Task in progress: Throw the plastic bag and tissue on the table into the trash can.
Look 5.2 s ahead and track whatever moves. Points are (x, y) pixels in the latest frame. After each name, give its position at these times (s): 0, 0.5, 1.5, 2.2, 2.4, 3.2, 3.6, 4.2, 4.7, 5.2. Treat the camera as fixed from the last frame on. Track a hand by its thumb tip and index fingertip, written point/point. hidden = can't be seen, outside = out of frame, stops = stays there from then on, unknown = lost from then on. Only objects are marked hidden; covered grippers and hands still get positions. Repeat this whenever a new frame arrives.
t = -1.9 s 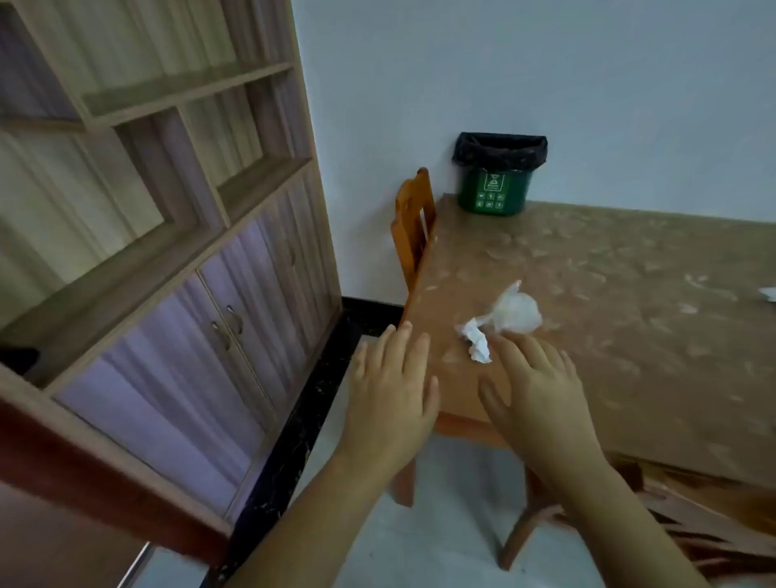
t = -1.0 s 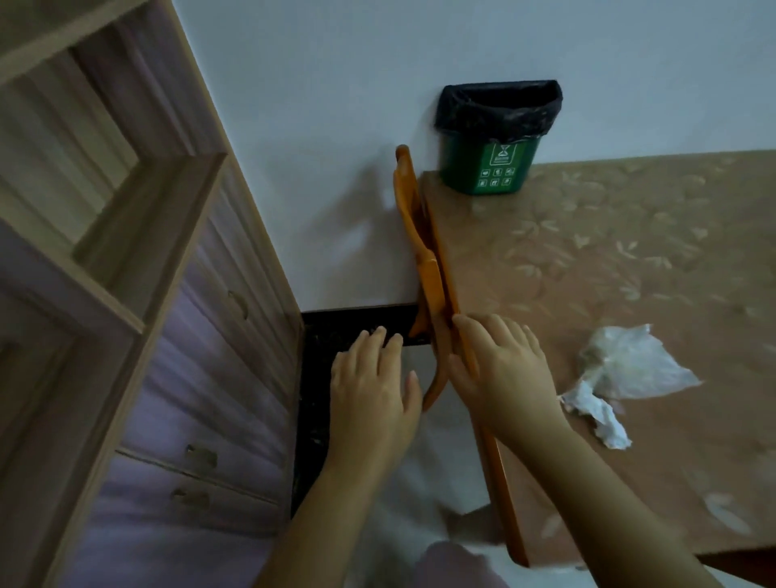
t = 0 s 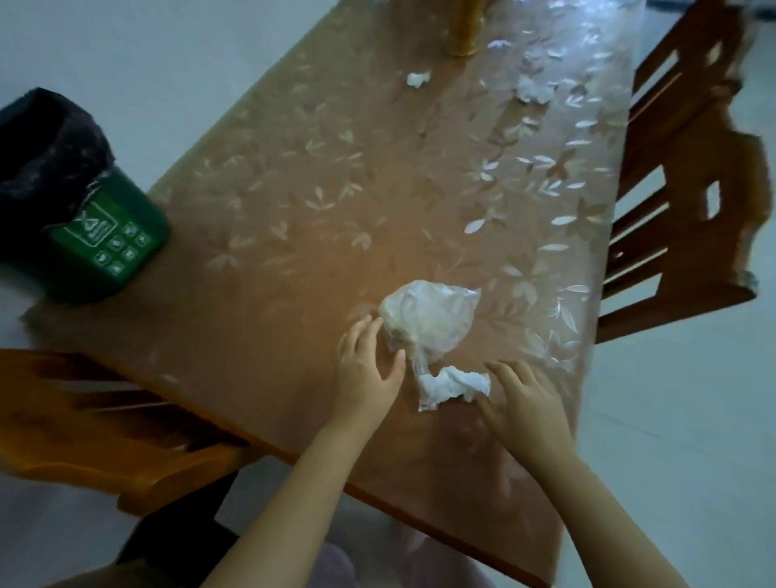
translucent plastic bag: (429, 316) (438, 317) (327, 327) outside outside outside outside outside stops
crumpled white tissue: (455, 386) (451, 383) (381, 344) outside outside outside outside outside outside hidden
left hand: (401, 352)/(379, 317) (418, 306)/(410, 280) (291, 290)/(294, 289) outside outside outside outside outside outside outside
right hand: (481, 402)/(490, 373) (460, 391)/(465, 371) (401, 351)/(398, 340) outside outside outside outside outside outside outside

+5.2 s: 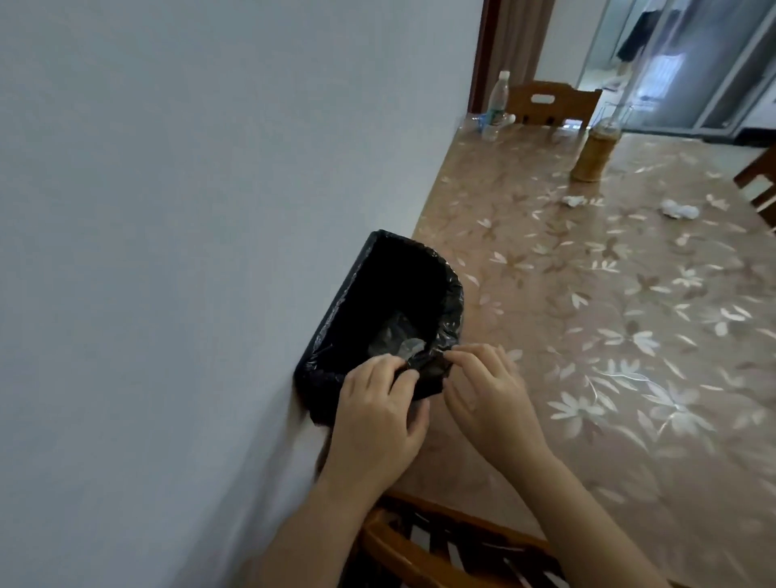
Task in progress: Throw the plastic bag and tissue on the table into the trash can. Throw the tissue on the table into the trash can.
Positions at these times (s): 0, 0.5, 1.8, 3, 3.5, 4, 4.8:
left hand: (424, 399)/(413, 378) (634, 516)/(617, 481) outside outside outside outside outside
right hand: (450, 376)/(447, 359) (671, 527)/(689, 495) unknown

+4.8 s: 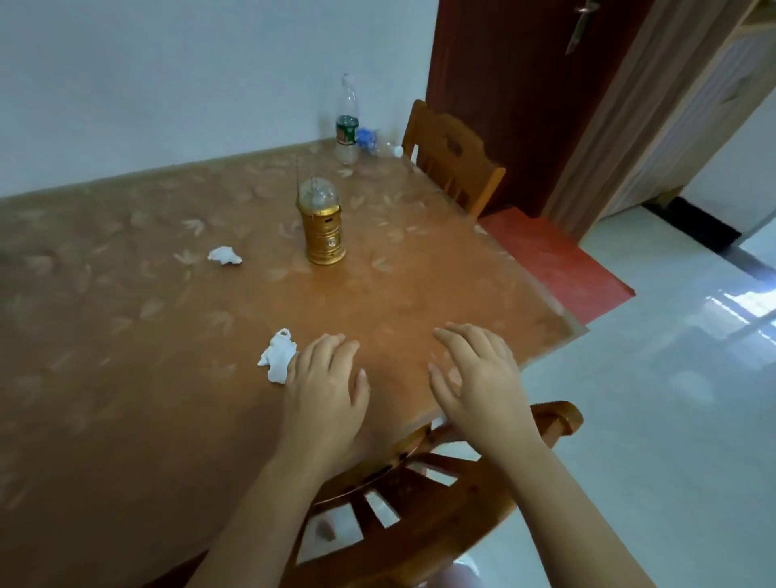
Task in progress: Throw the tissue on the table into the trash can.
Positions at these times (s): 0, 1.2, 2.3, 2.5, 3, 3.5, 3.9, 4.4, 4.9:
larger crumpled white tissue: (279, 355) (282, 349) (228, 339) (229, 338) (227, 337) (226, 337) (166, 333) outside hidden
small crumpled white tissue: (224, 256) (224, 256) (219, 257) (220, 266) (247, 302) (253, 306) (248, 306) (166, 472) hidden
left hand: (355, 372)/(353, 348) (294, 369)/(282, 356) (229, 348)/(230, 348) (229, 348)/(230, 347) (228, 349)/(230, 351) (226, 344)/(231, 343) (168, 342)/(167, 340) outside unknown
right hand: (432, 365)/(436, 335) (303, 326)/(294, 310) (217, 263)/(218, 242) (216, 266)/(219, 259) (250, 304)/(248, 302) (254, 310)/(253, 311) (245, 313)/(240, 307) (159, 489)/(118, 486) unknown

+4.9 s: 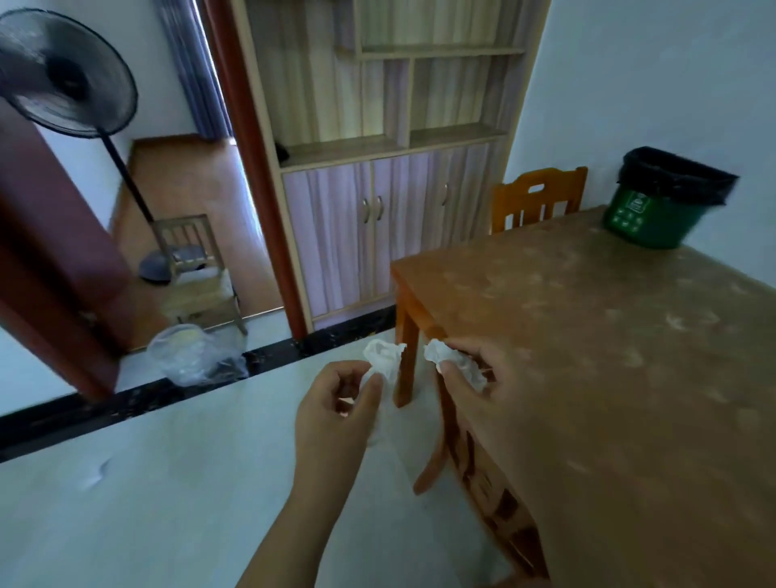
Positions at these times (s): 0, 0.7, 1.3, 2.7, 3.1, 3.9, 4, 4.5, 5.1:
larger crumpled white tissue: (382, 364) (311, 202) (360, 142) (476, 98) (523, 106) (611, 115) (621, 117) (645, 129) (650, 150)
small crumpled white tissue: (453, 360) (347, 193) (381, 132) (483, 84) (531, 95) (621, 107) (631, 110) hidden hidden
left hand: (375, 374)/(379, 374) (306, 209)/(307, 203) (356, 144)/(358, 138) (476, 99)/(474, 95) (522, 107)/(522, 103) (612, 118)/(609, 111) (621, 120)/(618, 114) (644, 132)/(640, 126) (650, 148)/(653, 148)
right hand: (442, 363)/(446, 343) (352, 211)/(352, 200) (388, 153)/(387, 144) (485, 101)/(486, 96) (534, 115)/(536, 111) (628, 128)/(632, 123) (637, 133)/(640, 127) (648, 156)/(660, 153) (640, 155)/(644, 165)

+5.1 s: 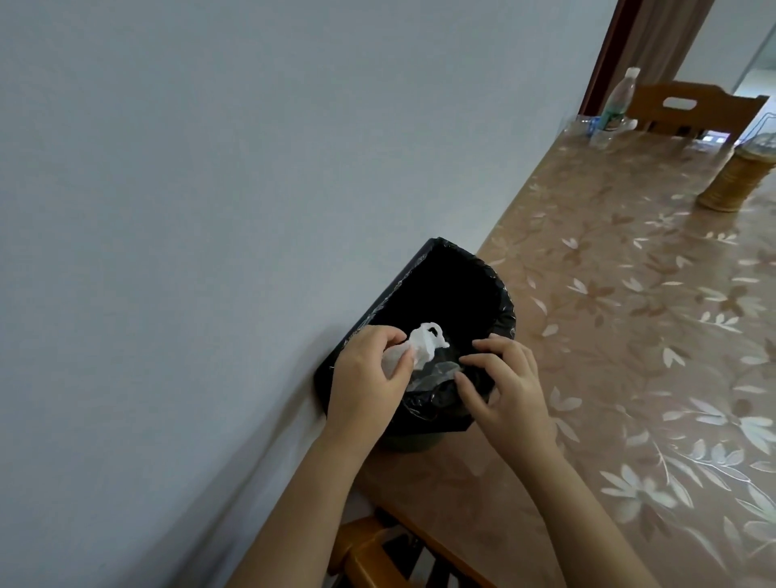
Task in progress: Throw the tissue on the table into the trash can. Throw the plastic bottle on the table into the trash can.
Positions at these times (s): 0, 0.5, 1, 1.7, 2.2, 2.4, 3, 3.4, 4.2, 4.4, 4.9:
left hand: (411, 347)/(406, 341) (409, 404)/(406, 384) outside/(551, 529) unknown
right hand: (456, 370)/(460, 361) (467, 402)/(472, 378) outside/(621, 573) unknown

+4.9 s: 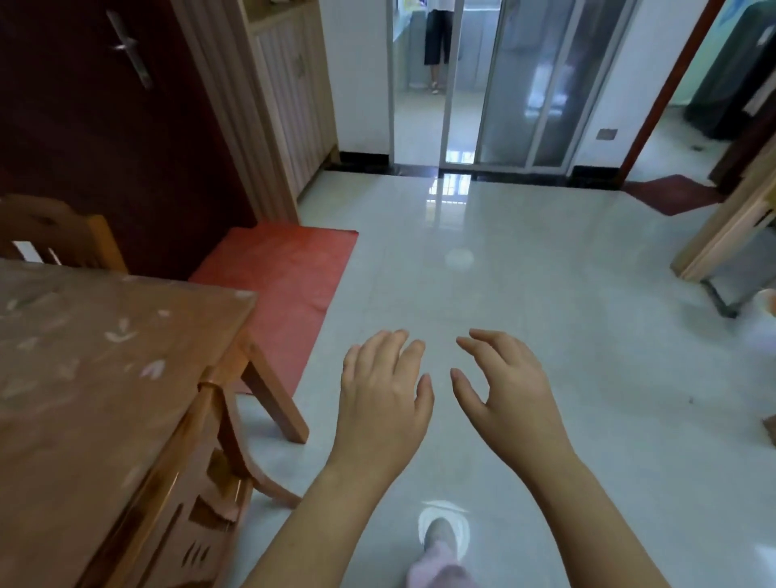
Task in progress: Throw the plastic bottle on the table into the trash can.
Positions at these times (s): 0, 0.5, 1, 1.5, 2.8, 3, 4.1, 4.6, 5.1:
left hand: (423, 373)/(415, 350) (372, 212)/(368, 206) (291, 141)/(288, 141) (253, 99)/(246, 101) outside outside outside outside outside
right hand: (458, 366)/(462, 343) (405, 201)/(407, 199) (310, 136)/(311, 136) (263, 97)/(260, 97) outside outside outside outside outside

